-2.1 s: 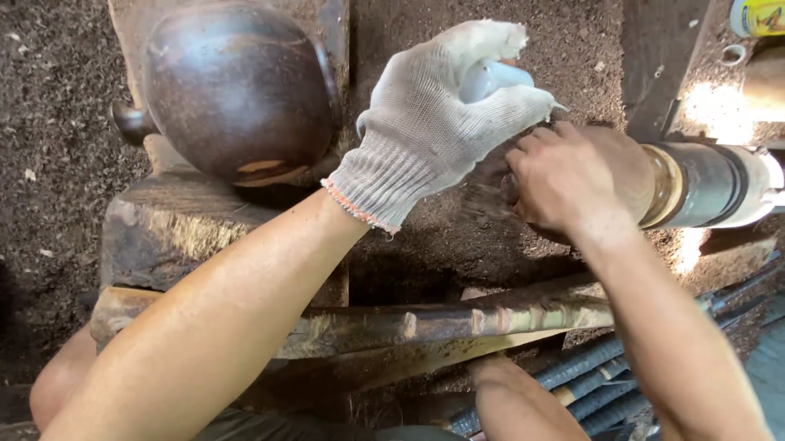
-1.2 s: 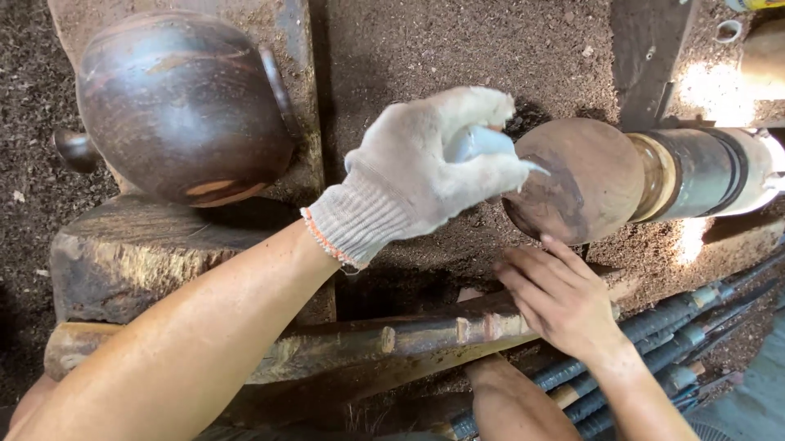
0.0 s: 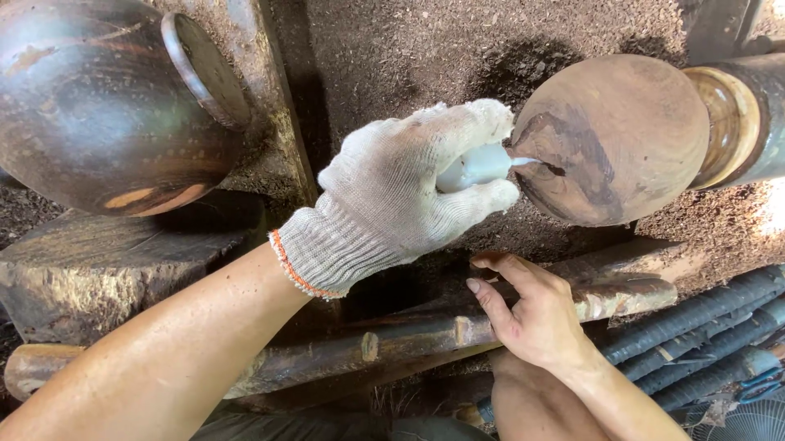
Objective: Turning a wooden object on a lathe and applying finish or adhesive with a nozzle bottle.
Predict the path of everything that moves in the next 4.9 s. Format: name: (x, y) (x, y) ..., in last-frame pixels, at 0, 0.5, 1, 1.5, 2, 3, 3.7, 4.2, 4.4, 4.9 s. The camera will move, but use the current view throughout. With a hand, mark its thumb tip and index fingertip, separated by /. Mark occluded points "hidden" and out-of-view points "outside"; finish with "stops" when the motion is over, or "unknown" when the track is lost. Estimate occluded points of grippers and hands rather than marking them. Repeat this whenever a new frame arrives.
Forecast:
small glue bottle with long nozzle: (476, 167) (483, 166) (476, 172) (478, 173) (445, 114) (446, 122) (469, 159) (504, 193) (484, 179) (480, 171)
left hand: (514, 197)/(505, 116) (520, 193)/(514, 113) (510, 195)/(511, 116) (514, 197)/(517, 118) (493, 143)/(457, 43) (492, 152)/(464, 55) (501, 193)/(484, 98) (536, 228)/(527, 139) (522, 210)/(512, 131) (514, 202)/(507, 127)
right hand: (477, 285)/(479, 260) (514, 270)/(498, 244) (551, 237)/(550, 183) (517, 217)/(517, 188) (608, 303)/(603, 281) (531, 238)/(529, 191) (456, 319)/(464, 277) (466, 305)/(469, 274) (465, 307)/(469, 279) (468, 307)/(472, 281)

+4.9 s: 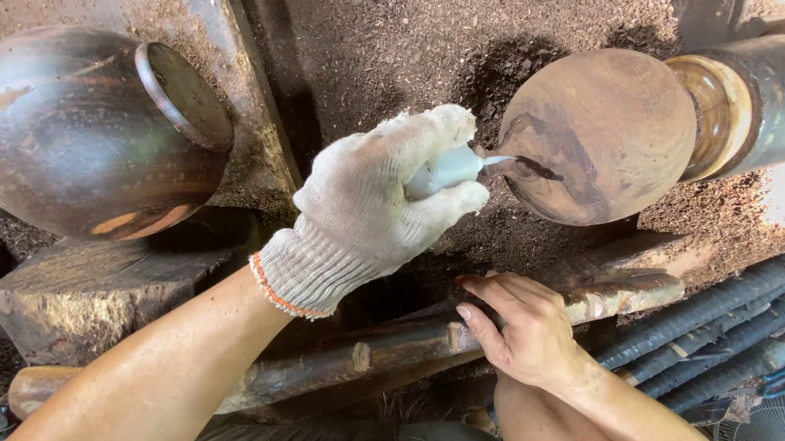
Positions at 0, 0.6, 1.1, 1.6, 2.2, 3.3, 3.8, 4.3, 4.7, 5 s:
small glue bottle with long nozzle: (446, 170) (447, 184) (447, 164) (404, 126) (411, 140) (441, 171) (448, 172) (443, 168) (439, 170) (411, 136)
unfinished round wooden workpiece: (597, 137) (597, 137) (601, 132) (586, 143) (581, 124) (575, 119) (582, 112) (578, 112) (577, 118) (591, 134)
left hand: (483, 198)/(467, 124) (486, 208)/(476, 136) (489, 183)/(464, 114) (446, 156)/(426, 87) (452, 171)/(433, 96) (482, 194)/(470, 116) (483, 189)/(477, 108) (476, 190)/(468, 107) (474, 188)/(462, 111) (448, 167)/(418, 85)
right hand: (462, 306)/(465, 281) (466, 306)/(468, 281) (584, 190)/(656, 116) (610, 36)/(600, 41) (605, 138)/(629, 87) (599, 128)/(623, 82) (583, 178)/(622, 125) (586, 178)/(625, 132) (620, 166)/(625, 124) (671, 196)/(665, 185)

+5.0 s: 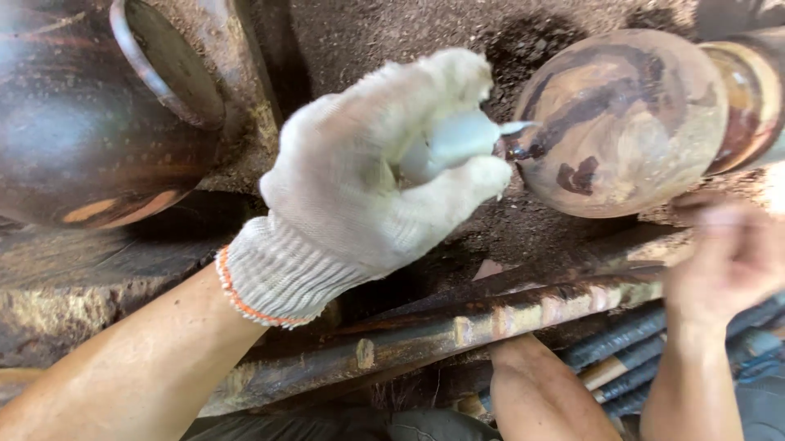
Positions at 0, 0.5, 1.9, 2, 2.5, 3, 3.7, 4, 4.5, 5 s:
small glue bottle with long nozzle: (454, 142) (429, 134) (395, 45) (404, 60) (411, 75) (406, 91) (449, 166) (447, 177) (454, 178) (464, 198)
left hand: (493, 182)/(469, 83) (486, 170)/(448, 54) (425, 70)/outside (428, 70)/outside (444, 102)/outside (434, 120)/(427, 17) (488, 206)/(472, 104) (492, 210)/(482, 117) (499, 214)/(490, 125) (502, 231)/(500, 139)
right hand: (700, 214)/(693, 200) (535, 191)/(526, 162) (496, 171)/(484, 131) (511, 156)/(494, 94) (545, 210)/(576, 154) (476, 250)/(496, 214) (455, 312)/(464, 289) (454, 308)/(461, 286) stops

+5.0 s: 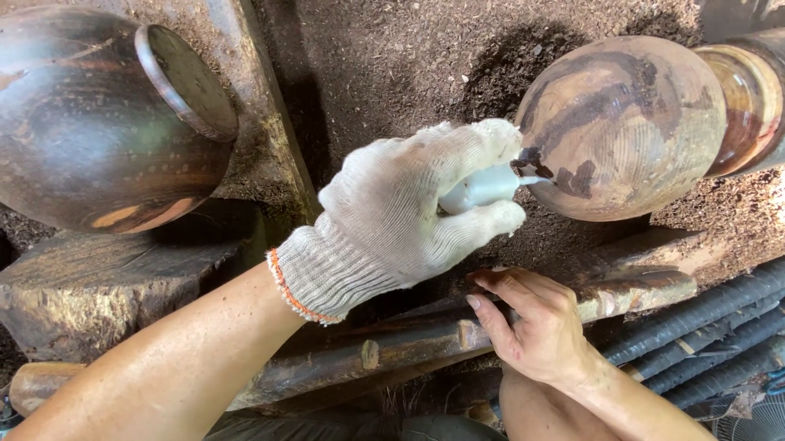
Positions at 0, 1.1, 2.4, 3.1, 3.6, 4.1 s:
small glue bottle with long nozzle: (480, 189) (461, 164) (440, 105) (397, 83) (377, 89) (411, 314)
unfinished round wooden workpiece: (619, 129) (619, 129) (606, 119) (611, 136) (589, 153) (620, 165)
left hand: (516, 216)/(509, 134) (503, 191)/(486, 115) (480, 133)/(451, 52) (433, 102)/(410, 34) (401, 133)/(379, 39) (424, 347)/(413, 264)
right hand: (475, 298)/(477, 278) (473, 297)/(477, 279) (649, 164)/(672, 102) outside (769, 114)/outside outside

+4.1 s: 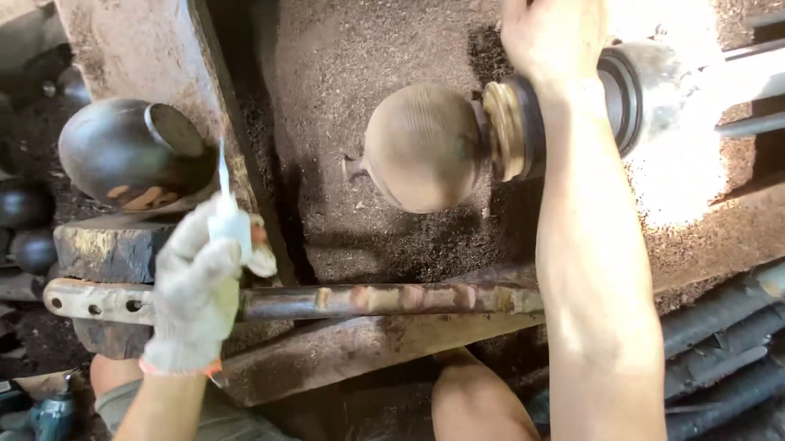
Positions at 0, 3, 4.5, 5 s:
dark polished wooden vessel: (133, 156) (133, 156) (239, 168) (138, 1)
left hand: (231, 244)/(239, 203) (424, 277)/(425, 205) (192, 178)/(206, 145) (104, 43)/(95, 33)

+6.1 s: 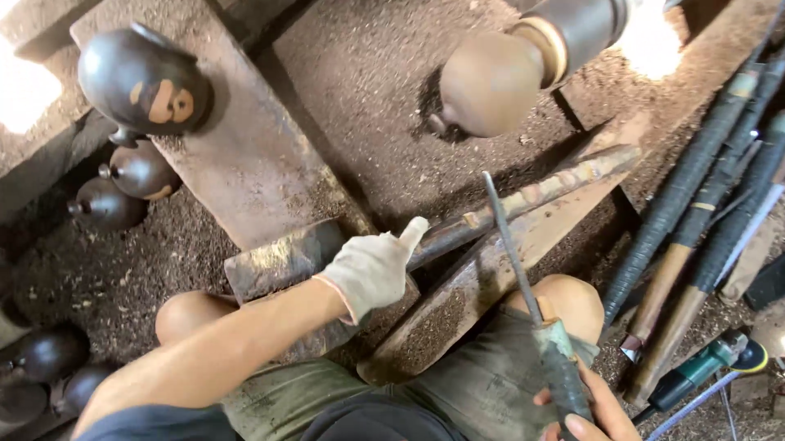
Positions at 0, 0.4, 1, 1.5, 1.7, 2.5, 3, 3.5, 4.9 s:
long turning chisel with wrapped handle: (552, 343) (530, 345) (521, 308) (516, 292) (520, 296) (522, 294) (520, 295) (516, 289) (588, 274)
left hand: (392, 267)/(411, 216) (391, 223)/(424, 194) (474, 208)/(473, 193) (479, 214)/(479, 193) (480, 216)/(476, 196) (477, 219)/(471, 193) (475, 217)/(472, 196) (474, 217)/(469, 196) (502, 197)/(535, 165)
right hand: (571, 420)/(565, 356) (551, 388)/(553, 358) (560, 351)/(533, 365) (548, 325)/(523, 334) (555, 331)/(530, 338) (558, 329)/(534, 337) (558, 331)/(531, 345) (547, 326)/(526, 327) unknown

